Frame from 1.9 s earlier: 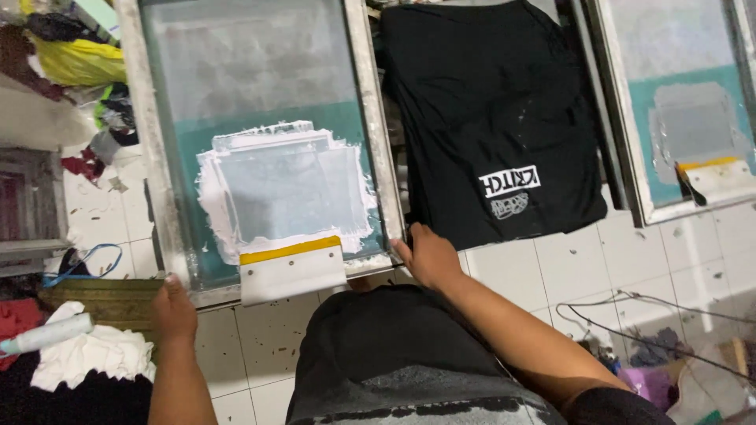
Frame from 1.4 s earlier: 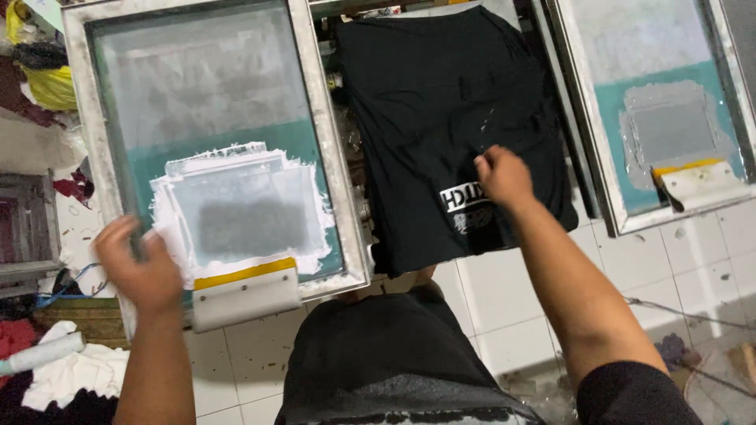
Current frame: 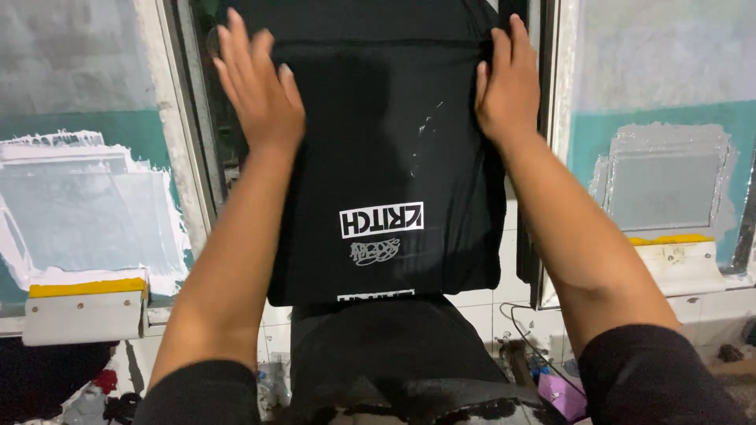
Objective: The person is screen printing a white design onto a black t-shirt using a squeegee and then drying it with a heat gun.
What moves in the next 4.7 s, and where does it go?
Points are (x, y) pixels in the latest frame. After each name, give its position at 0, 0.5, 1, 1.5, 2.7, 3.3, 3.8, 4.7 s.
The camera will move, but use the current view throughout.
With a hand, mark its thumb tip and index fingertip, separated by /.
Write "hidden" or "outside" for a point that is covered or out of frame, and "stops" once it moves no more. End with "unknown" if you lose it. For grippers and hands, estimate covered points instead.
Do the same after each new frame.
black t-shirt with white logo: (378, 136) (371, 152) (438, 185) stops
left hand: (280, 69)/(270, 36) (305, 155)/(281, 115) (442, 320)/(443, 261) outside outside outside outside (401, 333)/(404, 330)
right hand: (484, 62)/(494, 32) (429, 168)/(453, 118) (464, 318)/(497, 289) outside outside outside outside (574, 390)/(569, 361)

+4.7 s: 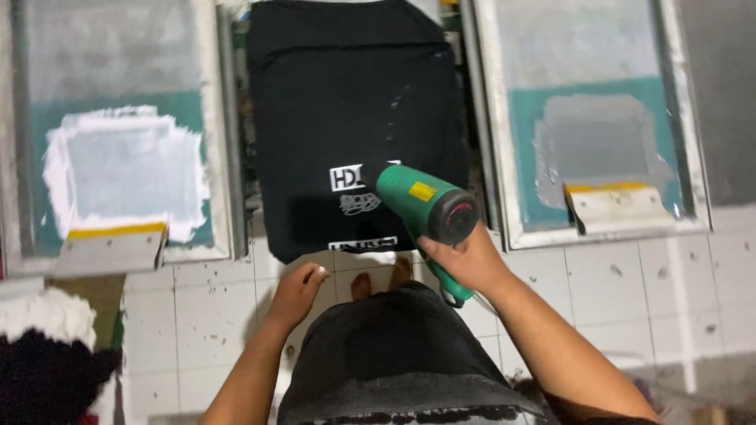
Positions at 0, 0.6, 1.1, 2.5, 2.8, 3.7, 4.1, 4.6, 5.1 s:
green heat gun: (423, 203) (388, 187) (344, 200) (370, 198) (366, 190) (387, 171) (371, 174) (381, 177) (381, 178)
left hand: (323, 265)/(329, 273) (319, 229)/(309, 213) (317, 232)/(308, 207) (309, 226)/(297, 203) stops
right hand: (419, 236)/(418, 220) (398, 216)/(401, 226) (364, 238)/(368, 226) (385, 224)/(406, 212) (378, 220)/(397, 209) (398, 198)/(416, 190) (386, 206)/(403, 188) (391, 207)/(409, 194) (391, 209)/(410, 196)

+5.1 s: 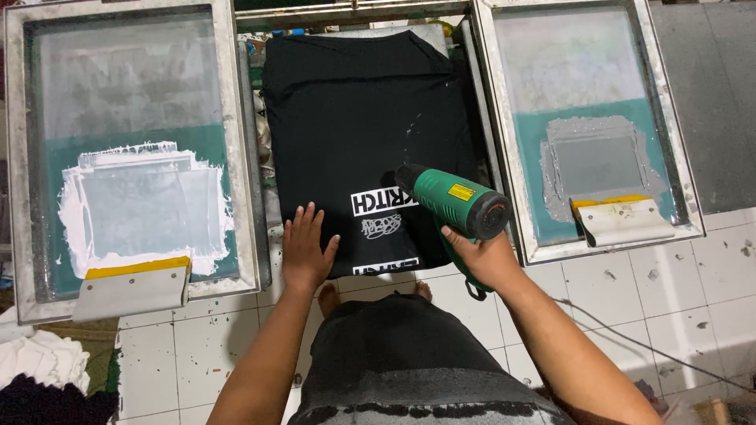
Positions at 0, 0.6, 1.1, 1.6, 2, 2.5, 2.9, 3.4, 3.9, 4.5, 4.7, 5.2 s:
green heat gun: (457, 201) (471, 208) (458, 203) (457, 213) (437, 214) (409, 208) (404, 197) (454, 213) (394, 231) (406, 229) (413, 226) (460, 220)
left hand: (338, 236)/(322, 214) (338, 234)/(322, 213) (326, 238)/(313, 212) (325, 238)/(311, 213) (325, 239)/(311, 213) (323, 240)/(312, 213) (323, 240)/(312, 213) (322, 241)/(312, 213) (318, 239)/(306, 213) stops
right hand: (439, 221)/(452, 206) (463, 233)/(463, 216) (454, 227)/(453, 213) (454, 234)/(455, 220) (435, 238)/(435, 229) (410, 236)/(410, 231) (399, 222)/(400, 210) (448, 235)/(448, 224) (395, 265)/(394, 253) (407, 260)/(410, 248) (415, 257)/(414, 248) (458, 241)/(455, 237)

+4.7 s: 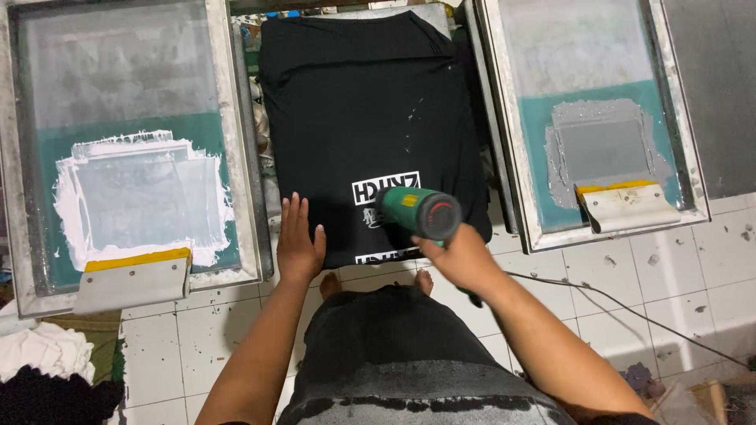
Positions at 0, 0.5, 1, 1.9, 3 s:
green heat gun: (417, 211) (465, 205) (463, 183) (447, 195) (438, 195)
right hand: (419, 244)/(418, 234) (463, 226)/(460, 223) (456, 207)/(459, 196) (447, 220)/(449, 213) (443, 221)/(440, 212)

